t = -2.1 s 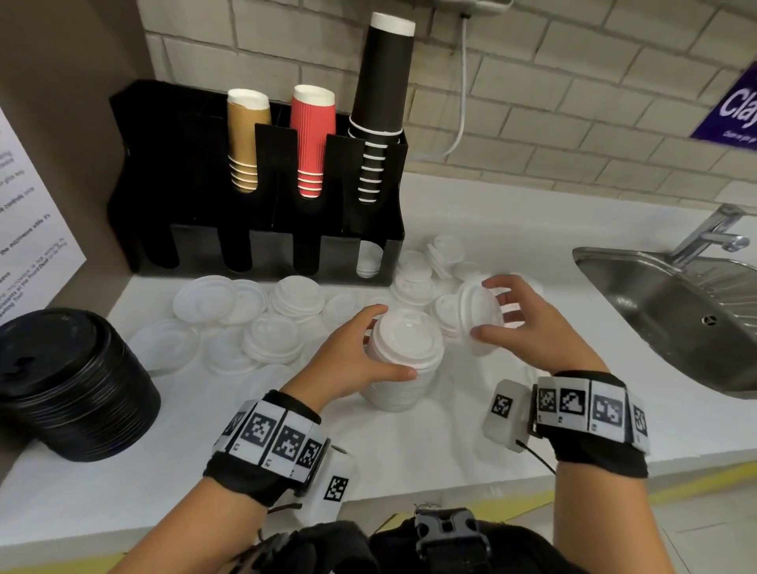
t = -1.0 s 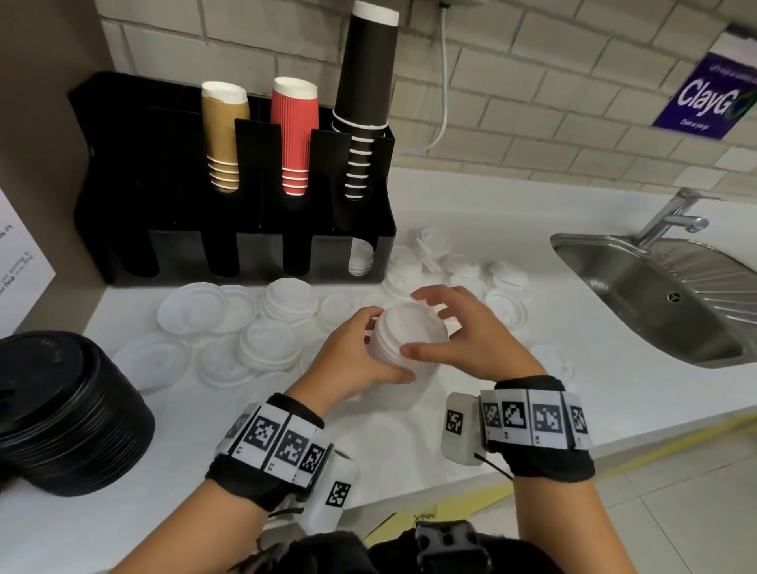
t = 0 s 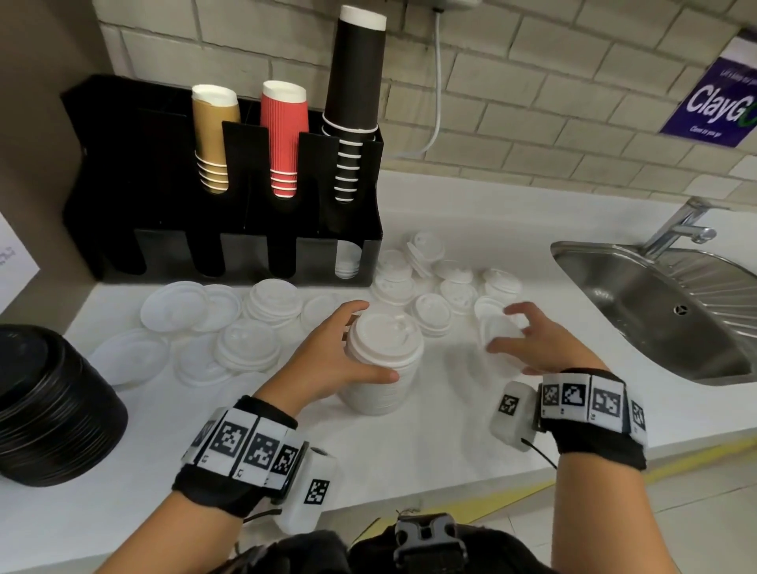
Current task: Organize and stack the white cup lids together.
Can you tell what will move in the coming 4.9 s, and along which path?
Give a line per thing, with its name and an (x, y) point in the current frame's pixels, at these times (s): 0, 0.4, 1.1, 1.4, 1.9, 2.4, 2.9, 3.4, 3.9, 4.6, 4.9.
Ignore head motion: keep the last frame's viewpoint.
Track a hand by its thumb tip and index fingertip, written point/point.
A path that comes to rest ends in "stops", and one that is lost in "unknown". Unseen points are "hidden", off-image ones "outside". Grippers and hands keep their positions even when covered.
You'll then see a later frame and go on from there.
white cup lid: (500, 335) (409, 330) (387, 332) (387, 334) (387, 334) (387, 334) (387, 334) (387, 334) hidden hidden hidden
wide shallow white lid: (492, 310) (492, 310) (492, 310) (492, 314) (493, 320) (477, 344) stops
white cup lid: (458, 295) (458, 295) (458, 295) (458, 295) (458, 295) (458, 295) (457, 302) (440, 296) (389, 325) (387, 335) (387, 335)
left hand: (395, 376)/(371, 302) (395, 377)/(369, 315) (392, 386)/(371, 323) (405, 376)/(376, 308) (400, 376)/(376, 305) (402, 375)/(414, 325) (402, 380)/(413, 333) (400, 395)/(406, 313) (392, 378)/(344, 275) (399, 374)/(383, 305) (396, 378)/(383, 309)
right hand: (485, 347)/(502, 315) (398, 357)/(405, 299) (376, 363)/(371, 306) (462, 300)/(472, 284) (479, 332)/(492, 316) (462, 298)/(463, 290) (449, 316)/(467, 303) (440, 304)/(444, 273) (381, 342)/(373, 308) (428, 280)/(430, 272) (482, 315)/(504, 296)

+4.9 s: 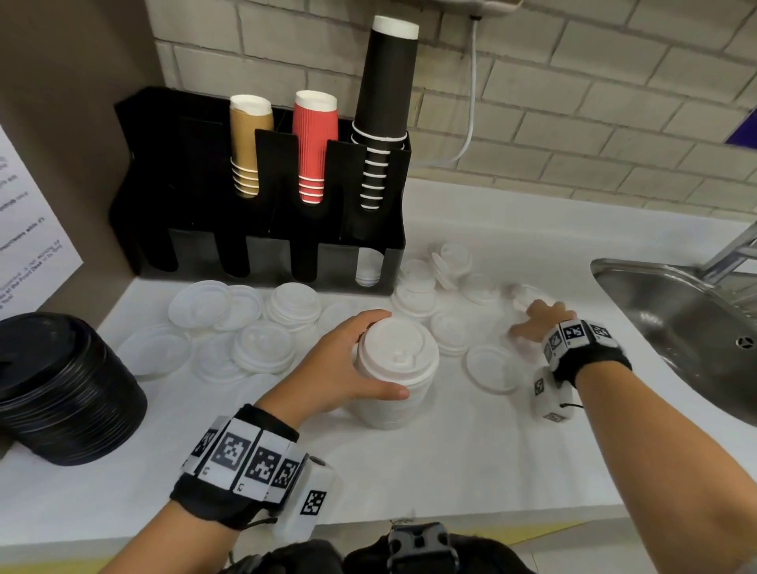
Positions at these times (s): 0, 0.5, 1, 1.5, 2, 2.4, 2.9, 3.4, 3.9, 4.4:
white cup lid: (529, 301) (513, 309) (425, 334) (401, 345) (408, 330) stops
left hand: (405, 393)/(397, 321) (405, 394)/(393, 318) (408, 396)/(385, 306) (407, 399)/(366, 292) (406, 397)/(392, 321) (409, 395)/(399, 319) (416, 393)/(407, 318) (418, 380)/(401, 304) stops
right hand: (508, 332)/(533, 314) (500, 314)/(516, 301) (422, 339)/(429, 303) (385, 369)/(387, 314) (445, 268)/(446, 255) (406, 293)/(415, 256) (413, 297)/(431, 275) (433, 291)/(435, 273) (403, 279)/(415, 258) (409, 250)/(424, 235)

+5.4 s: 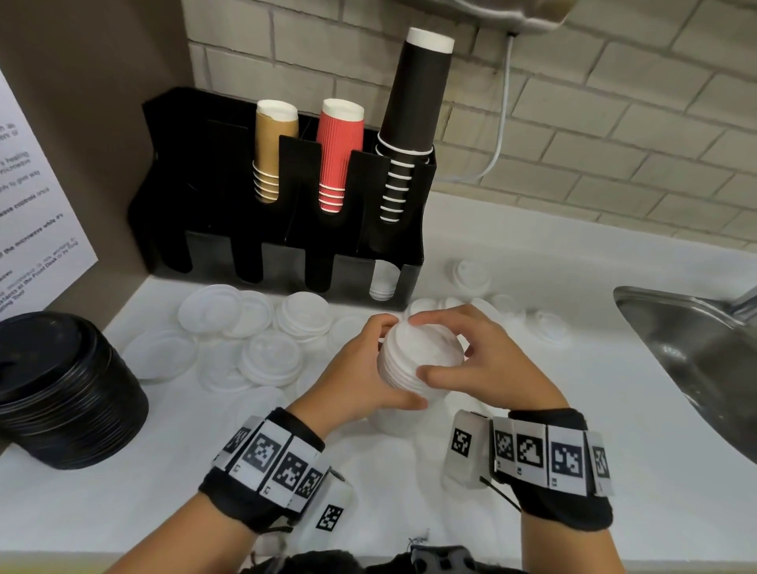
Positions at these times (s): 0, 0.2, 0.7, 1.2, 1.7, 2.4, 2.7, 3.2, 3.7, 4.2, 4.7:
white cup lid: (471, 276) (471, 276) (471, 276) hidden hidden (480, 235) (472, 262) (430, 335) (420, 345) stops
left hand: (427, 405)/(406, 323) (427, 404)/(405, 322) (431, 402)/(418, 318) (421, 398)/(427, 323) (415, 396)/(429, 326) (421, 395)/(433, 332) (424, 390)/(432, 336) (423, 392)/(384, 282) (424, 398)/(408, 305) (421, 394)/(419, 333) (422, 393)/(420, 331)
right hand: (418, 374)/(407, 320) (416, 379)/(408, 318) (447, 271)/(453, 254) (452, 290)/(457, 257) (452, 257)/(462, 249) (470, 225)/(480, 228) (475, 247)/(471, 255) (424, 350)/(425, 322) (408, 379)/(413, 333) (435, 312)/(425, 298) (415, 323)/(429, 291)

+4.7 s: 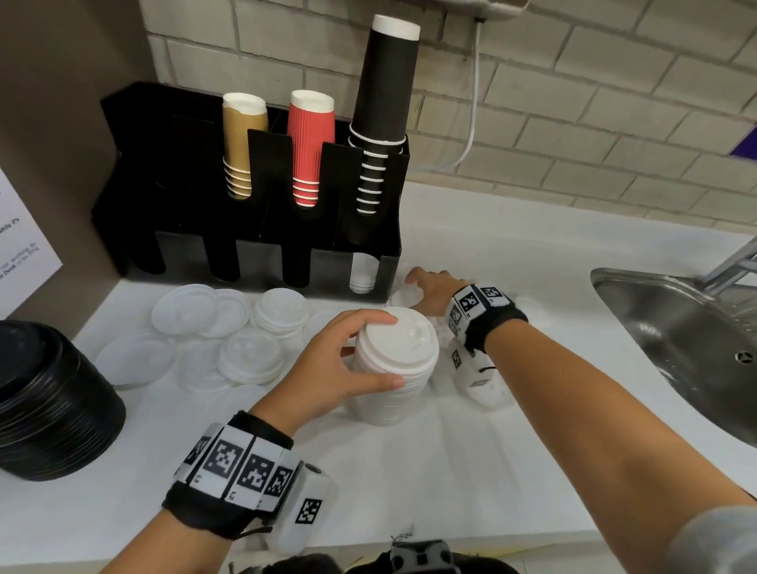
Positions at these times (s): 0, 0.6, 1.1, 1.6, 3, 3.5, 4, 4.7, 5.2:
tall stack of white lids: (393, 365) (393, 365) (393, 365) (393, 365) (394, 363) (395, 369) (383, 316) (177, 218) (125, 184)
white cup lid: (407, 296) (405, 298) (434, 273) (407, 327) (402, 327) (413, 335) (395, 281) (170, 162) (110, 118)
small pile of white lids: (252, 355) (252, 355) (252, 355) (252, 355) (252, 355) (252, 355) (252, 355) (252, 355) (250, 391)
left hand: (402, 382)/(397, 321) (401, 379)/(396, 320) (407, 384)/(384, 297) (410, 385)/(370, 285) (371, 312)/(370, 339) (388, 319)/(396, 346) (360, 278)/(388, 290) (102, 173)/(193, 185) (27, 135)/(143, 157)
right hand: (397, 314)/(410, 282) (397, 321)/(399, 290) (441, 263)/(432, 267) (395, 337)/(401, 311) (428, 329)/(411, 341) (417, 337)/(402, 357) (412, 269)/(387, 288) (242, 357)/(234, 315) (227, 438)/(183, 382)

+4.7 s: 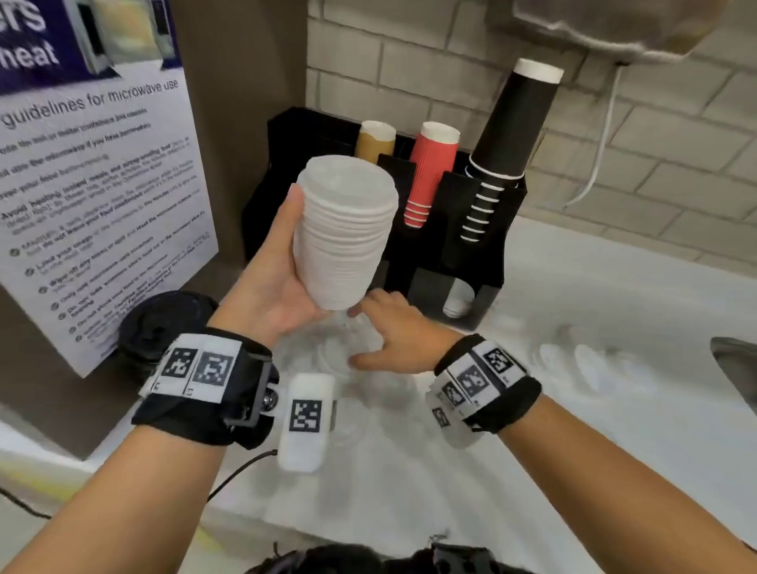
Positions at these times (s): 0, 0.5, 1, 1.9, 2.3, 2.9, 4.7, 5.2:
tall stack of white lids: (343, 231) (313, 198) (300, 184) (321, 202) (323, 223) (263, 296) (226, 282) (226, 282)
white cup lid: (348, 183) (316, 145) (301, 130) (320, 146) (329, 168) (261, 251) (223, 264) (223, 264)
small pile of white lids: (343, 353) (341, 390) hidden hidden hidden hidden (404, 369) (404, 369)
flat translucent white lid: (282, 345) (282, 345) (290, 318) hidden hidden hidden hidden hidden
left hand: (298, 188)/(359, 204) (260, 155)/(327, 178) (250, 141)/(317, 171) (280, 162)/(323, 195) (323, 216)/(321, 155) (256, 257)/(264, 237) (345, 240)/(352, 227) (350, 269)/(360, 259)
right hand: (352, 358)/(347, 318) (323, 429)/(292, 369) (295, 349)/(276, 316) (348, 268)/(361, 219) (340, 286)/(351, 234) (276, 336)/(286, 293) (452, 234)/(447, 231) (448, 277)/(457, 277)

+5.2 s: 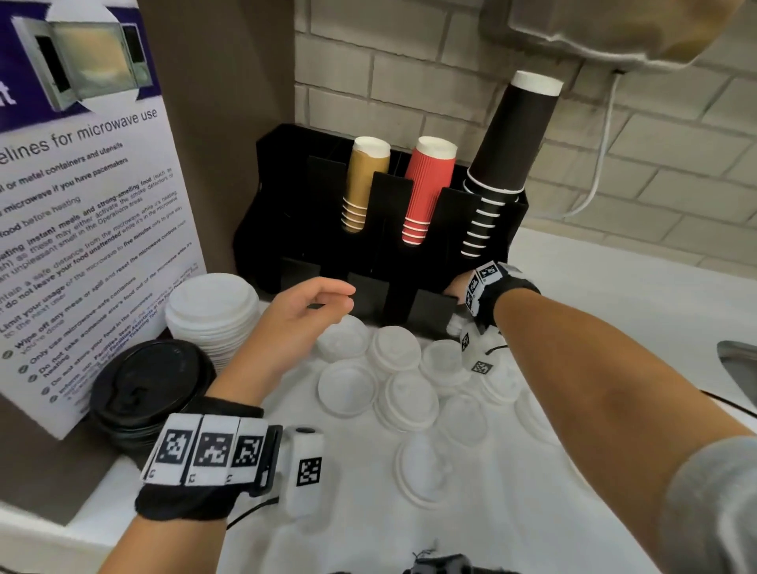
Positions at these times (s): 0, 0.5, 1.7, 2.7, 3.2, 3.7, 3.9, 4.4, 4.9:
short stack of small white lids: (464, 318) (462, 314) (360, 341) (296, 304) (342, 329) (353, 331) (363, 341) (369, 344) (370, 337)
few nested small white lids: (344, 337) (344, 337) hidden (333, 342) (377, 328) (370, 323) (378, 331) (383, 332) (383, 326)
left hand: (348, 301)/(358, 289) (344, 307)/(357, 294) (378, 314)/(375, 277) (331, 288)/(305, 256) (371, 303)/(366, 276) (363, 285)/(375, 273) (369, 285)/(389, 285) (360, 282)/(396, 291) (350, 282)/(385, 289)
right hand: (449, 295)/(458, 293) (449, 291)/(459, 280) (367, 351)/(360, 294) (338, 354)/(331, 342) (397, 307)/(379, 313) (358, 338)/(361, 279) (359, 349)/(360, 289) (360, 353)/(366, 291) (349, 360)/(361, 292)

